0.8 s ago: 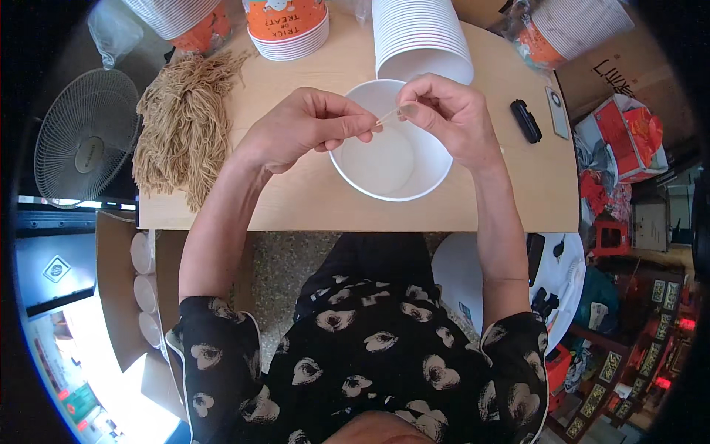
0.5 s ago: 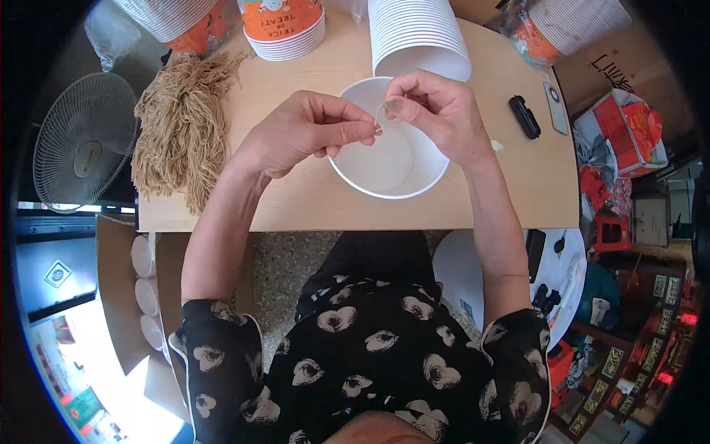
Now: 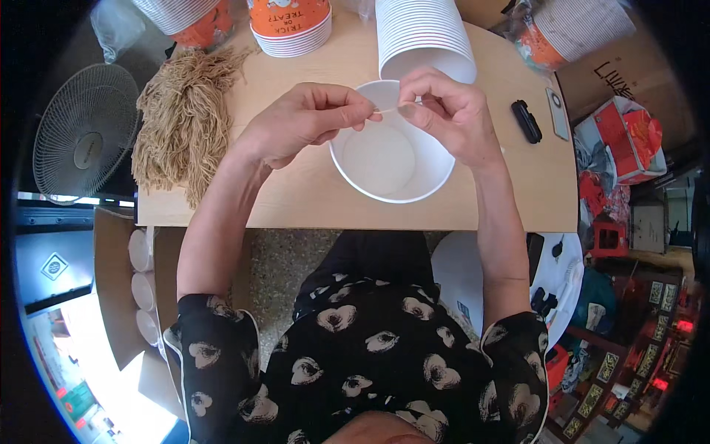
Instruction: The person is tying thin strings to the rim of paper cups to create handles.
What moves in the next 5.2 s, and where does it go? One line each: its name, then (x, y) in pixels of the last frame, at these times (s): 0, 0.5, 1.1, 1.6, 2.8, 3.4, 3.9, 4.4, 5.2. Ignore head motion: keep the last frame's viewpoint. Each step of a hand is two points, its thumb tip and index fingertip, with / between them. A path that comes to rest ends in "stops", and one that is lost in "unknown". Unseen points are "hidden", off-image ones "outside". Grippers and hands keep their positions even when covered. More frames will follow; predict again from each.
thin tan string: (387, 110) (385, 99) (379, 105) (383, 104) (379, 106) (383, 113) (385, 115) (395, 124) (384, 128)
left hand: (367, 111)/(374, 120) (372, 114)/(377, 108) (375, 111)/(374, 93) (370, 112)/(368, 107) (367, 109)/(373, 104) (373, 121)/(374, 109) (375, 123)/(374, 112) (372, 117)/(376, 112) (372, 129)/(374, 118)
right hand: (403, 110)/(405, 107) (397, 96)/(393, 92) (383, 98)/(383, 102) (393, 89)/(387, 92) (386, 120)/(389, 114) (391, 120)/(391, 117) (393, 113)/(387, 117) (411, 102)/(403, 101) (392, 125)/(385, 117)

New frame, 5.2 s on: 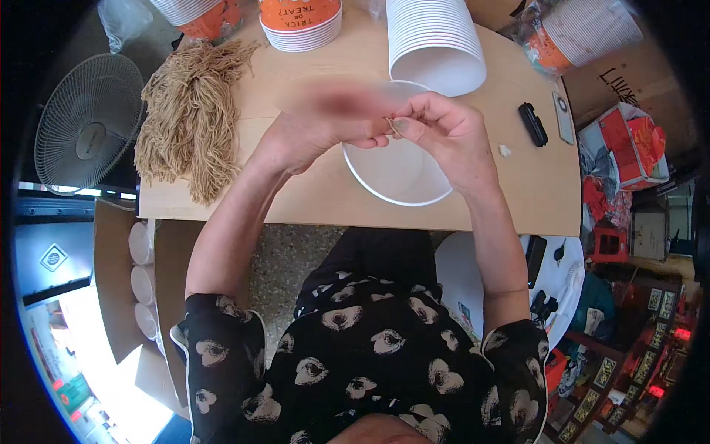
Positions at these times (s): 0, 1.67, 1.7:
thin tan string: (394, 125) (408, 116) (408, 116)
left hand: (382, 125)/(385, 115) (390, 124)/(401, 106) (390, 124)/(402, 107)
right hand: (402, 122)/(395, 114) (427, 108)/(421, 110) (428, 106)/(422, 110)

